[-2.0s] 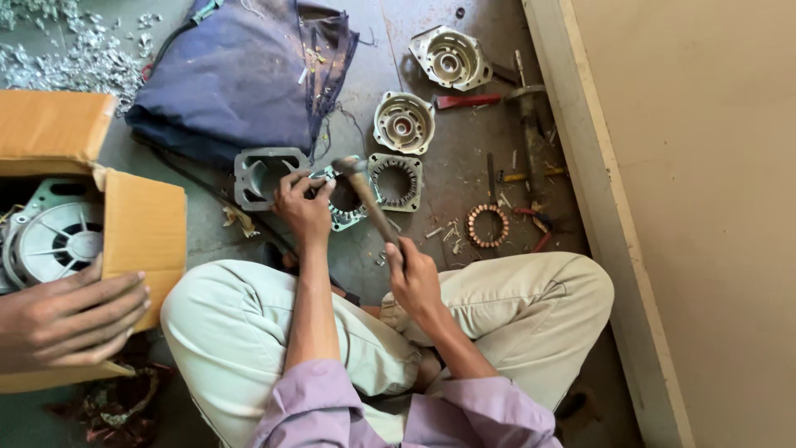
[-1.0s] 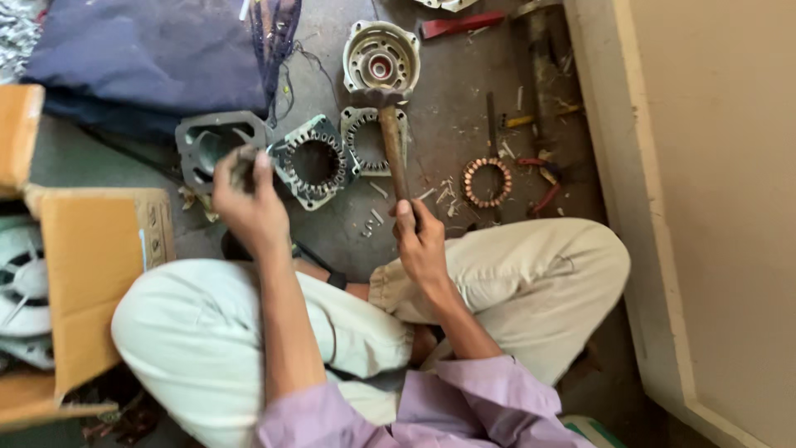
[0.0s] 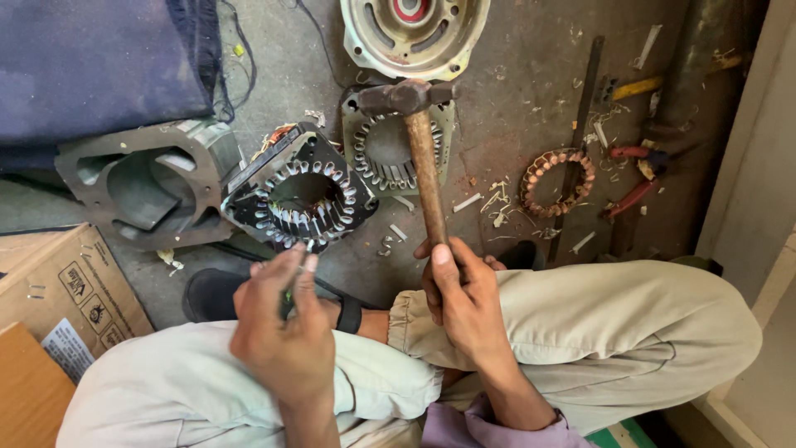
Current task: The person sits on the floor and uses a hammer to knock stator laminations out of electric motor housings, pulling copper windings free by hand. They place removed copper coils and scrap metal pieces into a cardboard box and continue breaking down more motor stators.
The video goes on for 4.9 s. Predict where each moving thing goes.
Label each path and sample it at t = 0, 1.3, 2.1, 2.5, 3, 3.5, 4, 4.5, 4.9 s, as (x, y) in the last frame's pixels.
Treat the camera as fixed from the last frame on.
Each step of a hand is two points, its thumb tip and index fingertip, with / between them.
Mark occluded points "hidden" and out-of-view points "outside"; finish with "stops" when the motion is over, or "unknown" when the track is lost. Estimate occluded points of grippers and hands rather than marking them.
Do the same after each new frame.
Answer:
wooden-handled hammer: (425, 174) (389, 225) (391, 225) (392, 225) (422, 221) (331, 132) (243, 114) (294, 60) (316, 82)
square stator core with cut windings: (302, 193) (292, 187) (294, 200) (298, 202) (297, 203) (291, 193) (296, 164) (287, 163) (279, 174)
left hand: (307, 260)/(298, 248) (268, 192)/(276, 174) (258, 200)/(251, 181) (263, 197)/(261, 177) (254, 199)/(252, 179) (252, 177)/(262, 169) (264, 167)/(278, 157) (262, 176)/(209, 174) (299, 195)/(284, 176)
right hand: (439, 249)/(419, 257) (422, 289)/(429, 282) (461, 325)/(466, 292) (417, 271)/(429, 256) (430, 278)/(435, 260) (324, 230)/(354, 204) (295, 192)/(314, 172) (321, 156)/(346, 135) (319, 167)/(352, 159)

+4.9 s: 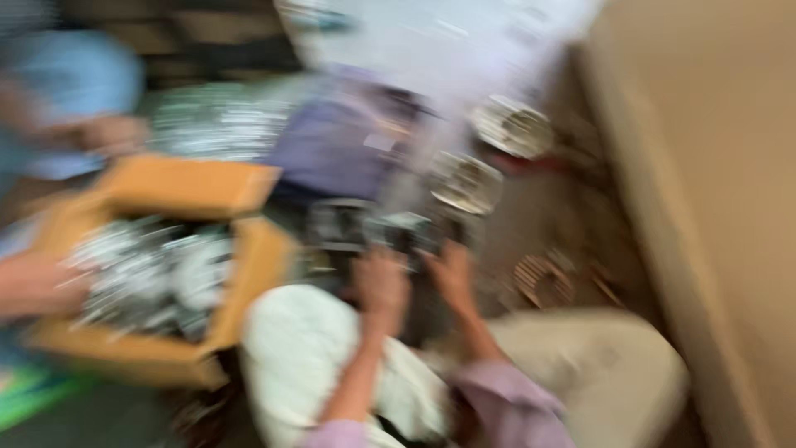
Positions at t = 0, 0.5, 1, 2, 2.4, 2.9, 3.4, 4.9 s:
wooden-handled hammer: (425, 211) (432, 223) (430, 222) (430, 218) (427, 221) hidden hidden (431, 237)
left hand: (403, 256)/(398, 248) (367, 274)/(372, 262) (383, 270)/(379, 265) (392, 260)/(387, 260) (392, 259)/(391, 250) unknown
right hand: (415, 248)/(431, 254) (418, 249)/(436, 253) (414, 249)/(430, 246) (421, 247)/(440, 233) (416, 252)/(433, 247) unknown

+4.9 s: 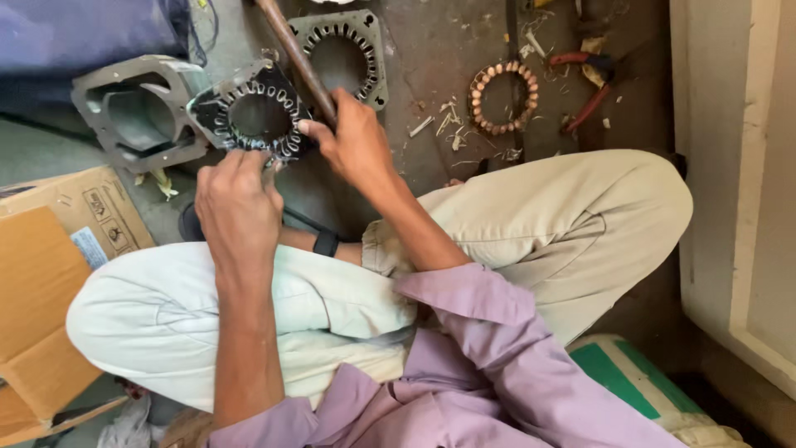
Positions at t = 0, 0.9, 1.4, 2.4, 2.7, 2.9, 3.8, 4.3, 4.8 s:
wooden-handled hammer: (298, 60) (337, 23) (347, 170) (354, 157) (453, 162) (409, 146) (228, 84) (227, 109) (282, 17)
square stator core with cut windings: (255, 116) (263, 88) (263, 80) (261, 81) (264, 76) (265, 83) (258, 75) (254, 86) (256, 94)
left hand: (267, 176)/(266, 159) (276, 140)/(224, 117) (264, 120)/(259, 116) (242, 119)/(260, 118) (242, 118)/(260, 119) (237, 121)/(252, 117) (260, 108)/(259, 116) (252, 109)/(248, 117) (252, 142)/(217, 126)
right hand: (301, 119)/(334, 111) (371, 121)/(371, 121) (379, 230)/(384, 210) (383, 215)/(389, 193) (411, 241)/(412, 215) (411, 225)/(409, 203) (284, 121)/(299, 110) (273, 137)/(284, 116) (294, 75)/(328, 69)

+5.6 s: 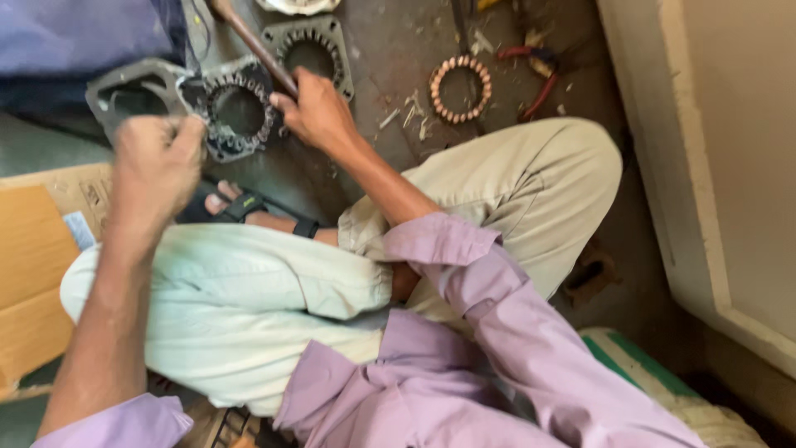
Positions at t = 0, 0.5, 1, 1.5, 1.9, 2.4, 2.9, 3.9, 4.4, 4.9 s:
wooden-handled hammer: (259, 52) (256, 50) (255, 49) (257, 51) (257, 50) (257, 49) (265, 46) (405, 59) (383, 34) (266, 47)
square stator core with cut windings: (235, 111) (233, 109) (233, 105) (235, 107) (232, 107) (234, 105) (231, 110) (228, 97) (221, 94) (211, 104)
left hand: (213, 130)/(209, 155) (236, 150)/(233, 152) (255, 141)/(255, 132) (244, 140)/(244, 134) (239, 136)/(239, 131) (265, 162)/(263, 147) (238, 138)/(239, 137) (253, 109)/(255, 122) (245, 112)/(251, 120) (245, 123)/(229, 135)
right hand: (268, 92)/(292, 86) (271, 98)/(292, 90) (269, 98)/(292, 90) (270, 99)/(291, 88) (269, 98)/(290, 87) (266, 96)/(291, 85) (269, 81)/(297, 76) (393, 181)/(394, 171) (377, 163)/(383, 160) (274, 109)/(303, 98)

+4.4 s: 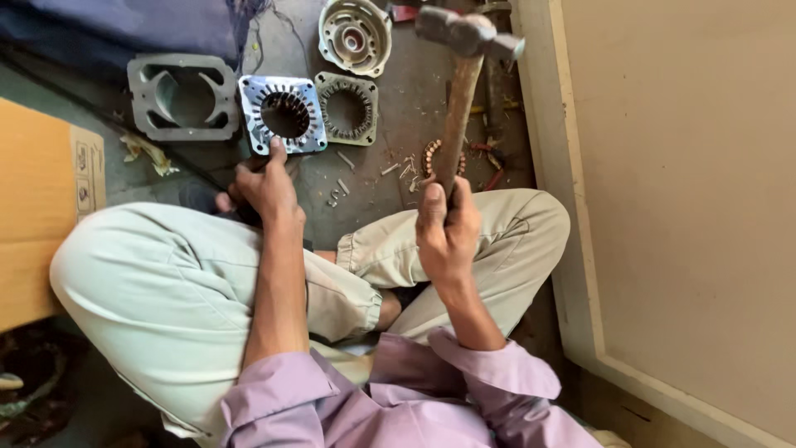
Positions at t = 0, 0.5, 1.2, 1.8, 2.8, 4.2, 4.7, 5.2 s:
wooden-handled hammer: (458, 109) (318, 94) (305, 97) (328, 108) (357, 121) (319, 174) (406, 141) (366, 123)
left hand: (273, 137)/(264, 147) (271, 146)/(240, 153) (280, 147)/(270, 145) (243, 137)/(236, 126) (259, 171)/(263, 150) (253, 124)/(254, 127) (244, 119)/(248, 127) (241, 126)/(239, 131)
right hand: (428, 192)/(424, 193) (308, 141)/(330, 140) (288, 143)/(306, 137) (315, 144)/(315, 148) (342, 145)/(342, 147) (344, 221)/(349, 205) (383, 208)/(380, 198) (365, 183)/(368, 177)

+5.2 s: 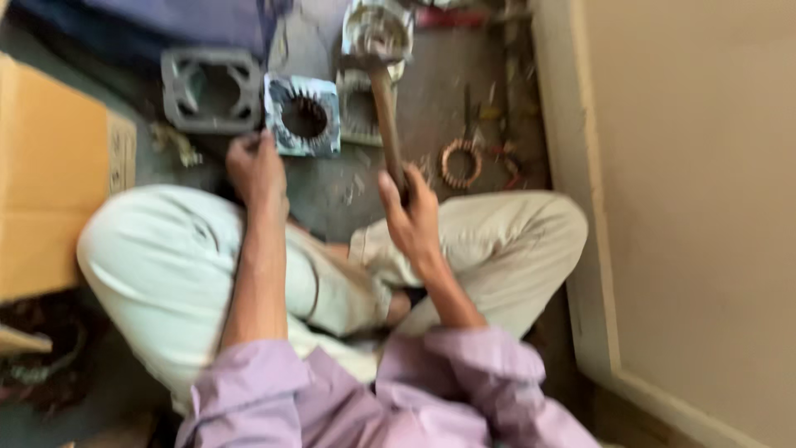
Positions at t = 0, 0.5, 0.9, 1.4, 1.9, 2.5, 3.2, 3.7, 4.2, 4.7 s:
wooden-handled hammer: (387, 122) (374, 129) (380, 133) (334, 136) (337, 142) (335, 142) (331, 144) (334, 144) (330, 145) (325, 142)
square stator core with cut windings: (302, 116) (293, 121) (289, 127) (278, 136) (281, 142) (279, 143) (277, 145) stops
left hand: (268, 123)/(265, 128) (285, 163)/(287, 146) (269, 161)/(267, 162) (272, 169)/(252, 179) (266, 185)/(254, 183) (270, 188)/(261, 188) (262, 194)/(246, 193) (271, 184)/(252, 198) (266, 181)/(254, 201) (259, 177)/(242, 202)
right hand: (384, 180)/(387, 174) (367, 177)/(366, 179) (365, 177)/(367, 174) (314, 168)/(328, 183) (316, 176)/(325, 181) (314, 179)/(323, 184) (310, 182)/(321, 187) (314, 182)/(324, 187) (310, 183)/(321, 188) (308, 180)/(318, 187)

